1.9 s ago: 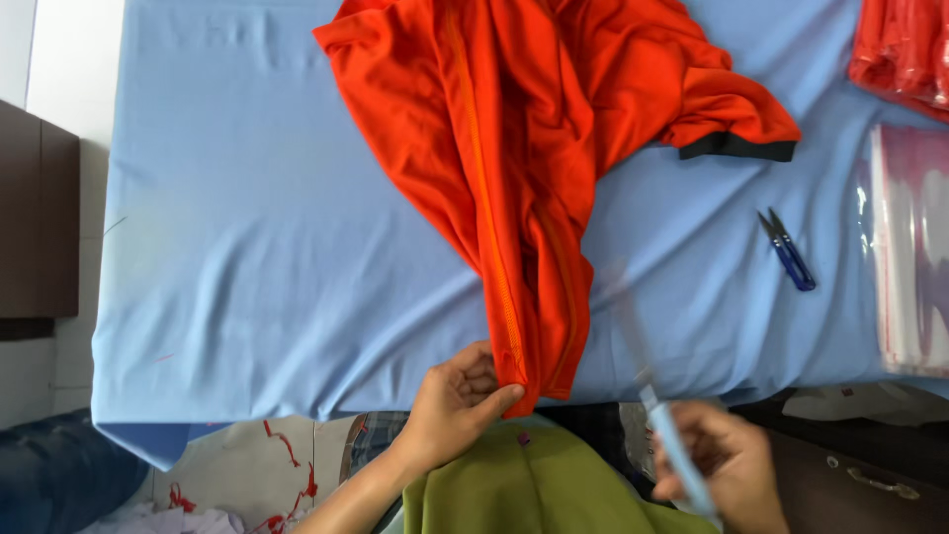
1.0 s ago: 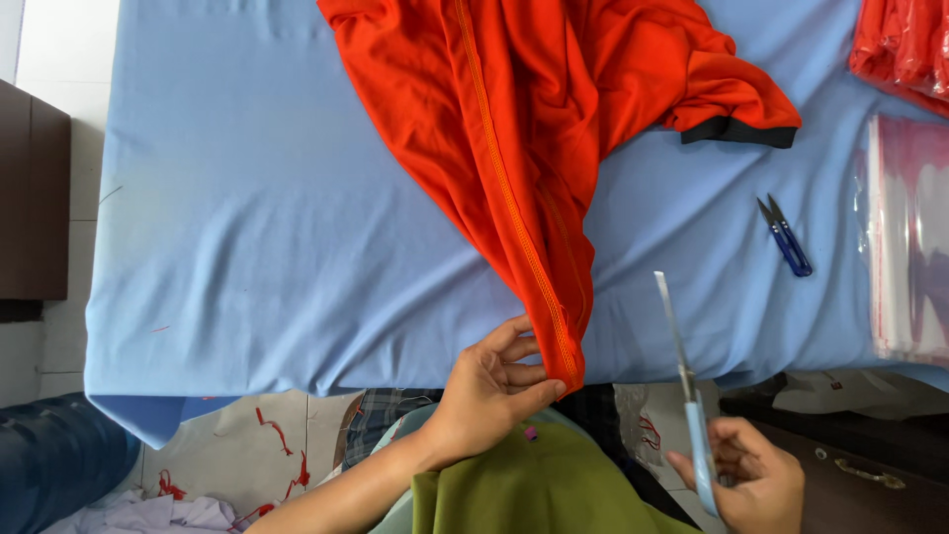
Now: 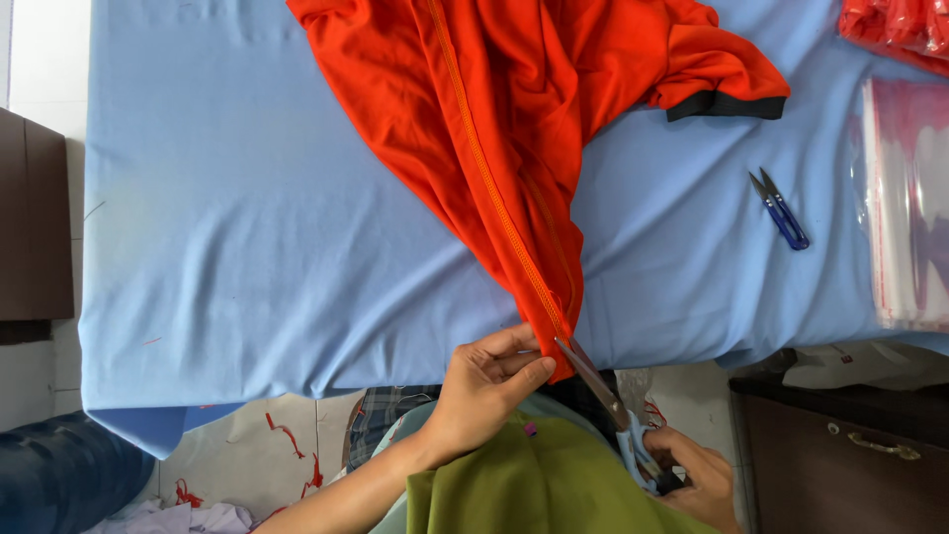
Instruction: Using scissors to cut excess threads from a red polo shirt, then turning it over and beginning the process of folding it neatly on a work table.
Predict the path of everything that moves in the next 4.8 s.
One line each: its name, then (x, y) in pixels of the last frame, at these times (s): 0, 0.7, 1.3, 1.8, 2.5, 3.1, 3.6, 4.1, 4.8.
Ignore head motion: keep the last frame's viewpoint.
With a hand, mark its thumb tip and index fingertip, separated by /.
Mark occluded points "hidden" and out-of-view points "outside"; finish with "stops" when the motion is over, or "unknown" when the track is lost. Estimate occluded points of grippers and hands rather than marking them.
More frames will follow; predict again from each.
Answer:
large scissors with light blue handles: (620, 412) (611, 414) (614, 417) (614, 414) (603, 412) (601, 403) (607, 407) stops
right hand: (636, 466)/(646, 465) (652, 493)/(638, 472) (651, 487)/(644, 474) (641, 489)/(641, 477) (631, 464)/(627, 462) (643, 469)/(623, 451) (637, 479)/(634, 470) (632, 468)/(646, 472) (610, 465)/(633, 462)

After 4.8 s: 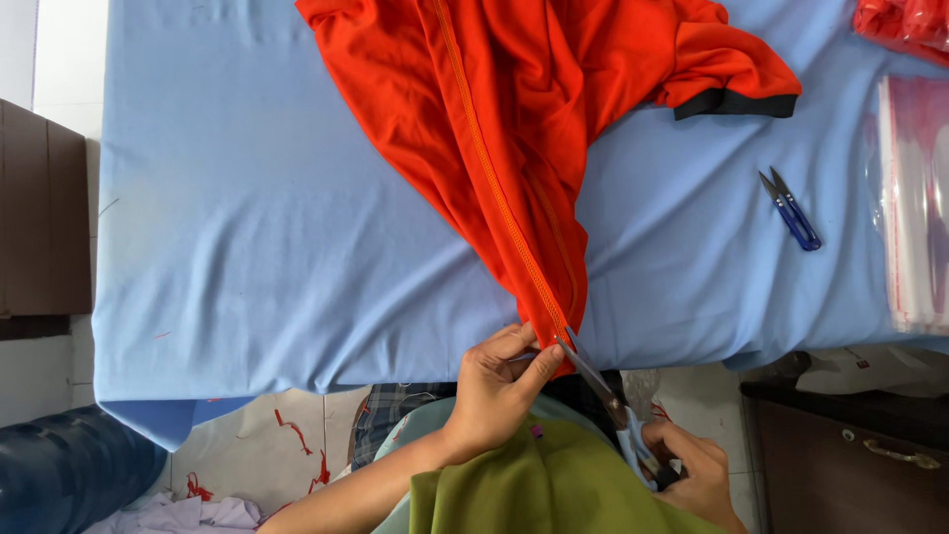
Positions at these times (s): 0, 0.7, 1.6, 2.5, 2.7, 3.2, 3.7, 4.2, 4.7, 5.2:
red polo shirt: (519, 92) (515, 95) (514, 94) (513, 93) (512, 94) (510, 93) (511, 89) (504, 89) (506, 84) (501, 82)
large scissors with light blue handles: (617, 409) (611, 402) (615, 403) (602, 402) (598, 397) (593, 389) (594, 384) (585, 379) (591, 377) (585, 365)
left hand: (559, 360)/(567, 352) (558, 361)/(564, 358) (558, 360)/(563, 362) (547, 346)/(561, 347) (549, 347)/(553, 363) (545, 347)/(548, 365) (542, 334)/(531, 366) (542, 336)/(544, 355) (538, 322)/(542, 342) (539, 324)/(548, 343)
right hand: (614, 465)/(639, 463) (611, 451)/(636, 455) (639, 460)/(644, 456) (637, 464)/(625, 453) (595, 455)/(623, 453) (632, 451)/(620, 447) (615, 440)/(624, 448) (600, 430)/(612, 434) (611, 430)/(618, 436) (610, 422)/(615, 428)

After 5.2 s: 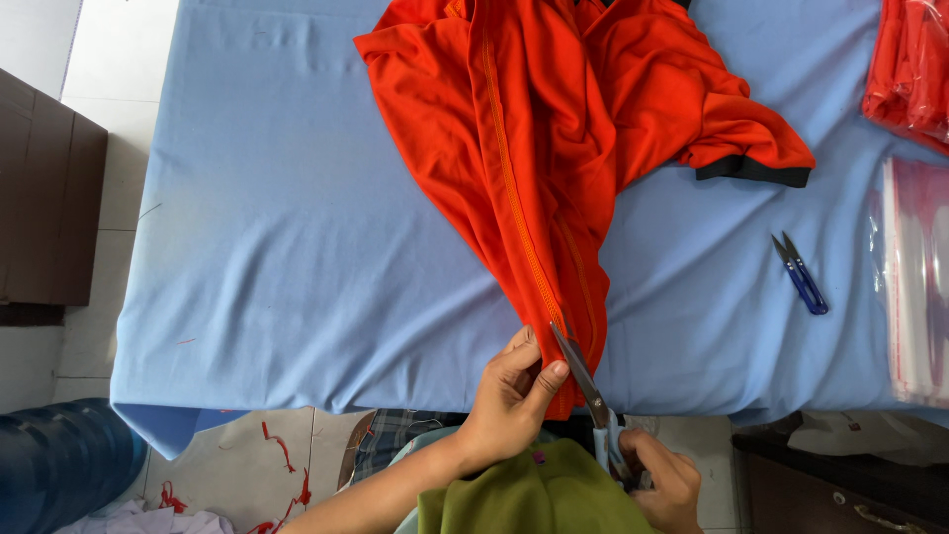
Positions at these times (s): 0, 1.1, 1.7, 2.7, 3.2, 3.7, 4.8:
large scissors with light blue handles: (598, 408) (592, 401) (588, 400) (587, 399) (580, 392) (582, 391) (571, 391)
left hand: (566, 366)/(571, 385) (559, 361)/(566, 378) (547, 350)/(547, 375) (535, 340)/(549, 350) (537, 349)/(549, 361) (534, 342)/(548, 349) (523, 333)/(539, 333)
right hand: (620, 468)/(624, 474) (611, 462)/(620, 469) (610, 458)/(617, 472) (619, 460)/(610, 464) (599, 449)/(603, 457) (576, 443)/(602, 462) (560, 441)/(591, 456)

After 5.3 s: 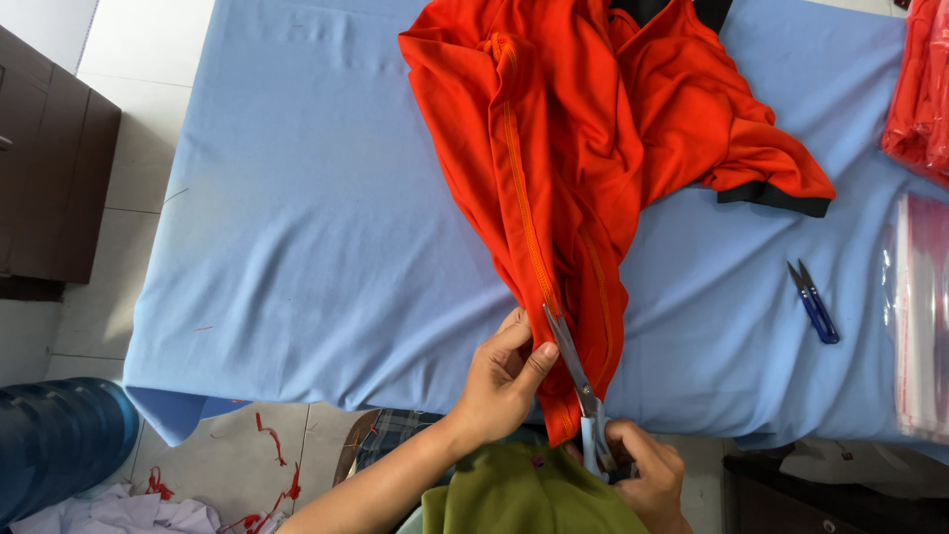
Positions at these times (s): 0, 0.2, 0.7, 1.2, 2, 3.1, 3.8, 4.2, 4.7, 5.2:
left hand: (555, 350)/(561, 363) (555, 349)/(563, 362) (546, 339)/(552, 359) (551, 347)/(549, 370) (546, 342)/(555, 353) (539, 337)/(545, 353) (534, 330)/(544, 341) (538, 336)/(544, 352) (543, 339)/(544, 354) (536, 333)/(540, 349)

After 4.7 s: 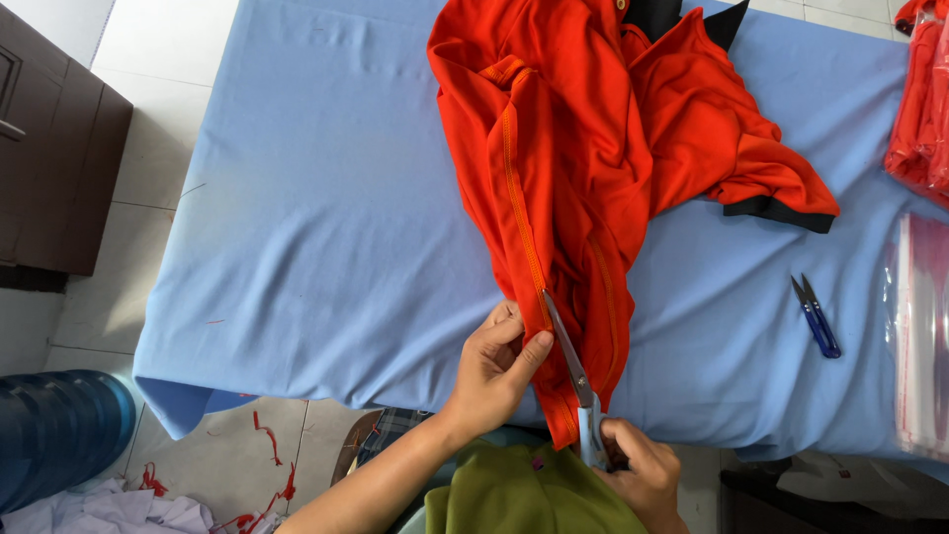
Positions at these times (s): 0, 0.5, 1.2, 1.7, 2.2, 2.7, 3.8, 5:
left hand: (549, 342)/(550, 357) (543, 336)/(546, 352) (547, 340)/(543, 363) (544, 336)/(540, 359) (548, 339)/(538, 364) (539, 326)/(546, 344) (537, 326)/(548, 335) (536, 329)/(543, 345)
right hand: (589, 452)/(603, 463) (570, 456)/(591, 460) (591, 459)/(601, 461) (562, 454)/(591, 460) (573, 445)/(597, 456) (568, 454)/(593, 462) (561, 449)/(588, 456) (554, 452)/(594, 453)

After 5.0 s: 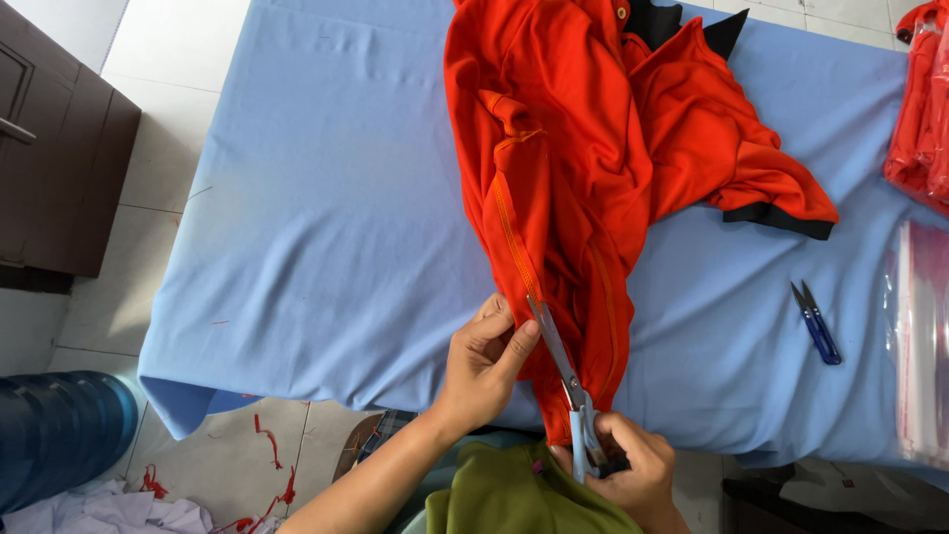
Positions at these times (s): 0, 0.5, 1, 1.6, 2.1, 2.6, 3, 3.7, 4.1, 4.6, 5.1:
left hand: (535, 332)/(542, 348) (541, 340)/(549, 350) (533, 330)/(538, 349) (547, 345)/(551, 362) (544, 340)/(525, 372) (550, 345)/(532, 373) (543, 340)/(525, 371) (551, 350)/(530, 377) (545, 344)/(523, 376) (549, 346)/(532, 375) (542, 343)/(521, 373)
right hand: (553, 455)/(592, 457) (556, 445)/(594, 447) (558, 454)/(595, 460) (560, 451)/(598, 453) (559, 461)/(602, 469) (562, 453)/(603, 457) (558, 460)/(602, 468) (571, 447)/(606, 458) (562, 462)/(605, 462) (570, 448)/(608, 459) (557, 457)/(603, 459)

